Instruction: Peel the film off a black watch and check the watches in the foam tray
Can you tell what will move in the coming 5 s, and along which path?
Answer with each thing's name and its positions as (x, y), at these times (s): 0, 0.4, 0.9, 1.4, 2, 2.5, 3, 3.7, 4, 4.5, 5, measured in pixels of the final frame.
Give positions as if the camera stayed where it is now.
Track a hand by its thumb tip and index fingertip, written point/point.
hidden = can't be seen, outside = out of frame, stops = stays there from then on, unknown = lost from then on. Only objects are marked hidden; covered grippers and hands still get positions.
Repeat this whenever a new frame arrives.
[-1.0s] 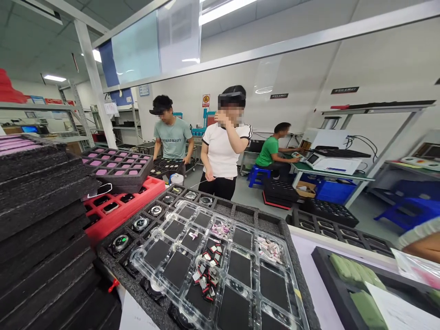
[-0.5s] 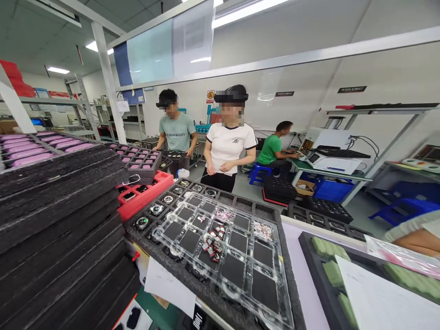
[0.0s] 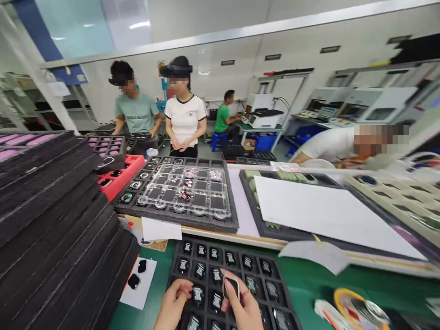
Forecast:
cream-cased watch with black screen: (231, 289) (231, 309) outside outside outside outside outside outside outside outside outside
left hand: (190, 284)/(192, 287) (222, 302)/(231, 309) outside outside outside outside/(231, 309) outside outside/(222, 288) outside outside outside
right hand: (225, 276)/(221, 272) (222, 317)/(226, 277) outside/(224, 326) outside outside/(240, 308) outside outside outside outside outside outside

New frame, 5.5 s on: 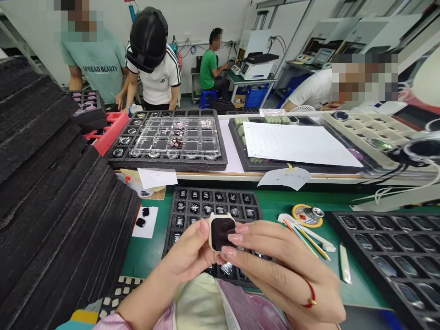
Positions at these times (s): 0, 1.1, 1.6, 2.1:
cream-cased watch with black screen: (223, 234) (207, 240) (99, 277) outside
left hand: (209, 219)/(236, 236) (208, 240)/(207, 234) (92, 277)/(110, 267) outside
right hand: (245, 250)/(229, 250) (210, 246)/(207, 224) unknown

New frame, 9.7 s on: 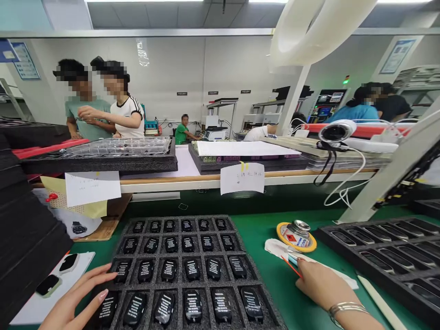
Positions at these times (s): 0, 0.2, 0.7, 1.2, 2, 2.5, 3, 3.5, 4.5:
orange stick tool: (292, 268) (287, 252) (241, 224) stops
left hand: (105, 288)/(115, 272) (117, 260)/(122, 248) (119, 237)/(122, 230) (118, 240)/(124, 231) (119, 241)/(120, 236) stops
right hand: (307, 275)/(300, 277) (278, 253)/(277, 255) (229, 214)/(227, 215) (230, 216)/(227, 217) stops

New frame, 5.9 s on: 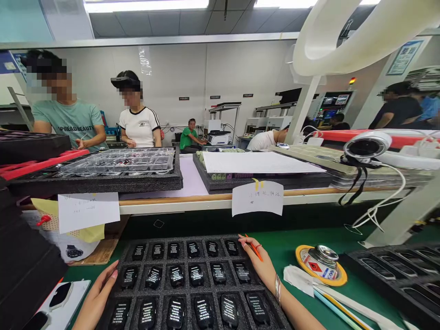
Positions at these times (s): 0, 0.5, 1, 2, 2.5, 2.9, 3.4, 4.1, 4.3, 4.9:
orange stick tool: (254, 249) (254, 248) (257, 252) (257, 252) (256, 253) (254, 252) (254, 252) (262, 257) (254, 263) (258, 263)
left hand: (116, 269)/(118, 261) (115, 269)/(119, 262) (111, 267)/(118, 262) (113, 270)/(118, 264) (112, 272)/(117, 265) (109, 276)/(117, 266) (108, 275)/(116, 266) (110, 272)/(115, 263) (112, 272)/(117, 255) (219, 274)/(214, 247)
right hand: (242, 240)/(239, 242) (242, 241)/(240, 242) (242, 243)/(240, 243) (241, 243)/(241, 244) (240, 241)/(240, 243) (240, 241)/(239, 243) (240, 242)/(240, 244) (245, 249)/(244, 248) (241, 262)/(245, 262) (247, 261)/(250, 263)

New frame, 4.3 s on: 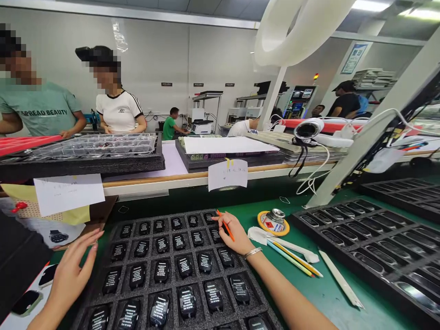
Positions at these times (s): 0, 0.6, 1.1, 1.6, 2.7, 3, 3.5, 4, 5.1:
orange stick tool: (226, 226) (229, 226) (226, 227) (211, 227) (205, 231) (209, 225) (188, 233) (200, 242) (220, 253)
left hand: (102, 247)/(105, 234) (199, 239)/(195, 219) (189, 235)/(183, 219) (170, 245)/(166, 228) (164, 248)/(157, 230) (161, 248)/(155, 229) (167, 244)/(159, 226) (165, 249)/(154, 230) (171, 283)/(164, 254)
right hand: (216, 228)/(219, 227) (221, 226)/(223, 227) (219, 229)/(219, 228) (207, 229)/(204, 230) (201, 234)/(199, 233) (203, 230)/(201, 229) (186, 240)/(183, 238) (197, 249)/(196, 246) (215, 259)/(216, 257)

